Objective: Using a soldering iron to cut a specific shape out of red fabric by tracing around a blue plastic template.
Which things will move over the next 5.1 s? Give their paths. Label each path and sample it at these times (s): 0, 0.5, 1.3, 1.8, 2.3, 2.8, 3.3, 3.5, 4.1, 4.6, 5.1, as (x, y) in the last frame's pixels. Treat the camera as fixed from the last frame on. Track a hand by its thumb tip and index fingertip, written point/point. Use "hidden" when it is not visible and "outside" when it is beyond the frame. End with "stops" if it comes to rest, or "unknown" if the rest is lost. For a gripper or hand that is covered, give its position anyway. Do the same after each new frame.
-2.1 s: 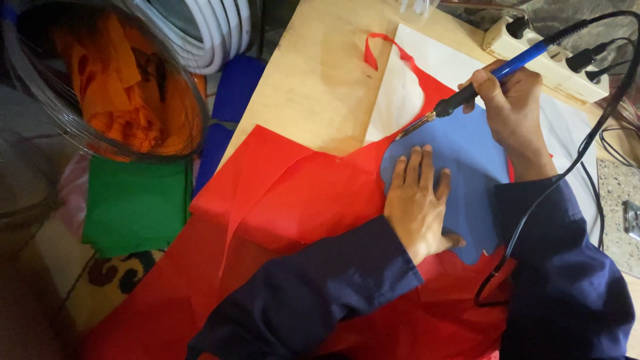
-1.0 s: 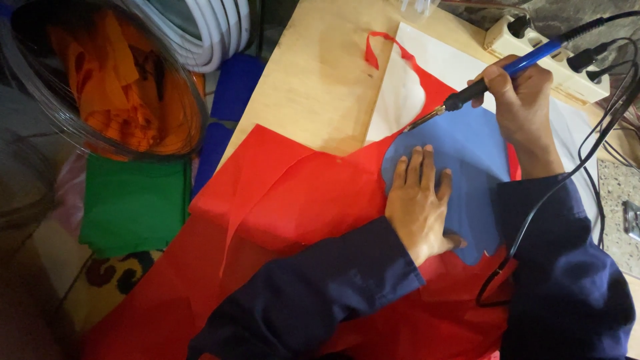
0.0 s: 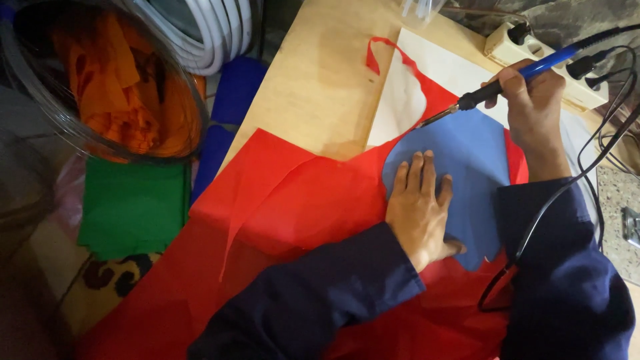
blue and black soldering iron: (502, 85) (508, 84) (519, 82) (546, 75) (561, 100) (477, 114) (468, 118) (467, 118) (467, 114) (471, 109) (474, 106)
left hand: (465, 253)/(447, 176) (466, 252)/(447, 175) (466, 252)/(449, 176) (465, 250)/(446, 176) (461, 237)/(448, 197) (458, 239)/(452, 202) stops
right hand: (503, 75)/(493, 86) (511, 71)/(495, 85) (522, 69)/(516, 86) (548, 57)/(535, 74) (574, 81)/(563, 89) (476, 100)/(461, 117) (469, 105)/(452, 119) (467, 108)/(452, 120) (466, 97)/(453, 113) (470, 94)/(457, 110) (476, 93)/(461, 105)

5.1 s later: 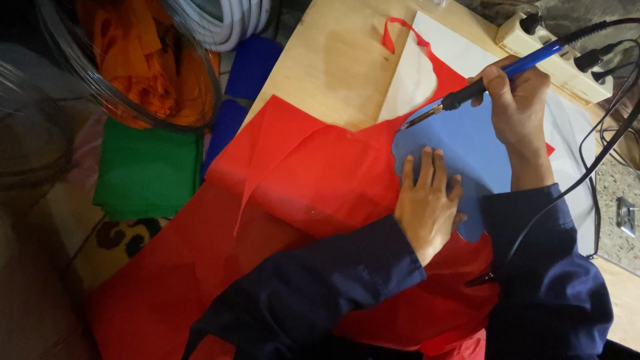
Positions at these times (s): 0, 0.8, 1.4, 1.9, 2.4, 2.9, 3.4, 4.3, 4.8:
blue and black soldering iron: (485, 84) (492, 81) (506, 77) outside outside outside (482, 278) (427, 213) (424, 210)
left hand: (463, 215)/(458, 179) (462, 216)/(456, 179) (464, 216)/(457, 180) (447, 190)/(452, 176) (428, 187)/(433, 166) (416, 155)/(427, 154) (421, 168)/(433, 144) (427, 160)/(441, 134) (427, 160)/(443, 134)
right hand: (488, 71)/(473, 83) (497, 65)/(488, 79) (512, 69)/(496, 84) outside outside outside/(566, 356) (471, 272)/(479, 258) (416, 200)/(433, 199) (414, 198)/(429, 197)

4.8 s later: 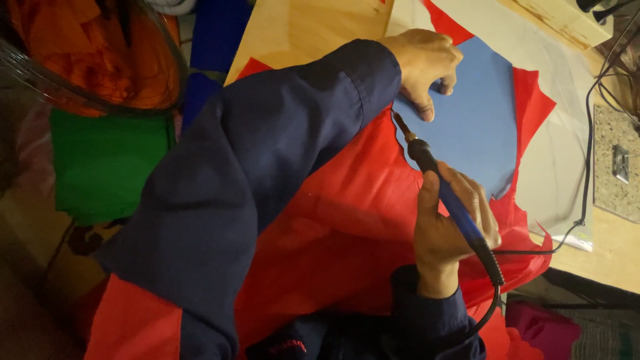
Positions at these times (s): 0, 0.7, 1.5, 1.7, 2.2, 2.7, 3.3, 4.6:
blue and black soldering iron: (441, 184) (456, 190) (468, 183) (468, 184) (464, 187) (463, 183) (465, 189) (516, 237)
right hand: (430, 172)/(444, 169) (450, 179)/(457, 177) (468, 163)/(463, 170) (465, 165)/(464, 169) (458, 169)/(460, 173) (466, 161)/(459, 172) (467, 169)/(456, 179) (510, 222)/(500, 219)

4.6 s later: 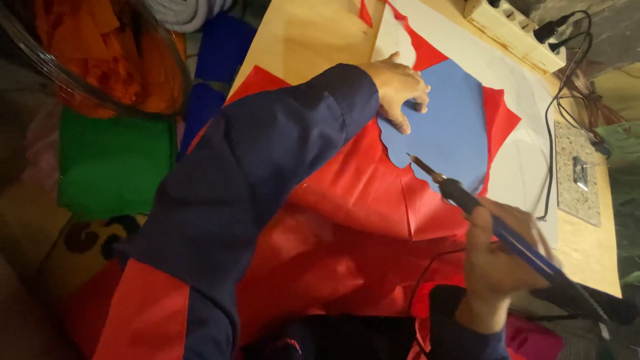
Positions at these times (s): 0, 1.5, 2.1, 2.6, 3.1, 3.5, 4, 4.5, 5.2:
blue and black soldering iron: (486, 218) (443, 181) (502, 224) outside (605, 191) (596, 189) (593, 194) (592, 193) (601, 184)
left hand: (405, 136)/(419, 112) (407, 136)/(418, 112) (405, 134)/(417, 112) (398, 125)/(413, 111) (394, 124)/(415, 111) stops
right hand: (480, 203)/(474, 206) (440, 163)/(437, 170) (496, 207)/(502, 209) (634, 238)/(632, 235) (609, 200)/(597, 183) (598, 209)/(593, 179) (614, 223)/(623, 184) (577, 214)/(577, 222) (584, 202)/(584, 210)

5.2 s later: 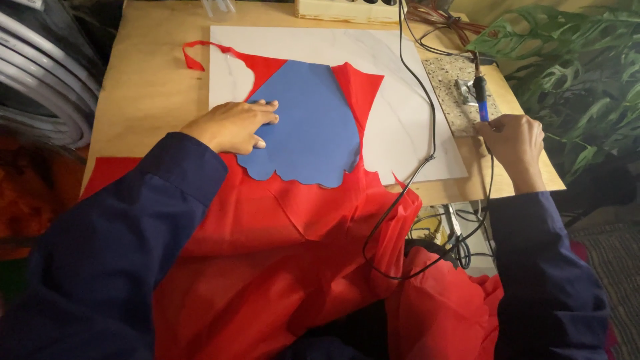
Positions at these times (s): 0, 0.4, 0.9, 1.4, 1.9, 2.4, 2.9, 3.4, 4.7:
red fabric sheet: (273, 245) (273, 245) (273, 245) (271, 247) (267, 248) (267, 247) (269, 242) (269, 251) (260, 259)
left hand: (257, 145)/(276, 121) (258, 146)/(279, 122) (268, 138)/(273, 133) (230, 146)/(205, 132) (217, 131)/(208, 140) (205, 136)/(193, 139) (240, 94)/(240, 80) (232, 171)/(203, 157) (243, 190)/(223, 151)
right hand: (482, 124)/(488, 130) (488, 111)/(502, 112) (265, 121)/(259, 98) (267, 125)/(260, 107) (251, 146)/(252, 116) (252, 147)/(252, 117) (252, 144)/(252, 114) (251, 146)/(252, 116) (250, 150)/(251, 115)

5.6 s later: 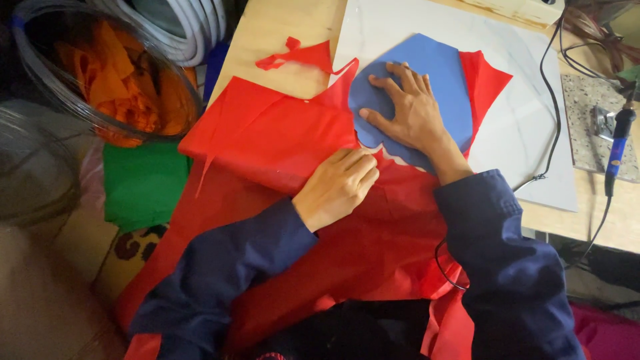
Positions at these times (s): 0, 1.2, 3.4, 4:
blue and black soldering iron: (619, 140) (619, 140) (582, 211) (426, 179)
red fabric sheet: (330, 235) (324, 224) stops
left hand: (368, 167)/(369, 179) (359, 169)/(352, 144) (360, 144)/(381, 108) (365, 158)/(380, 108)
right hand: (362, 111)/(372, 76) (362, 111)/(371, 76) (598, 206)/(583, 191) (404, 170)/(413, 163)

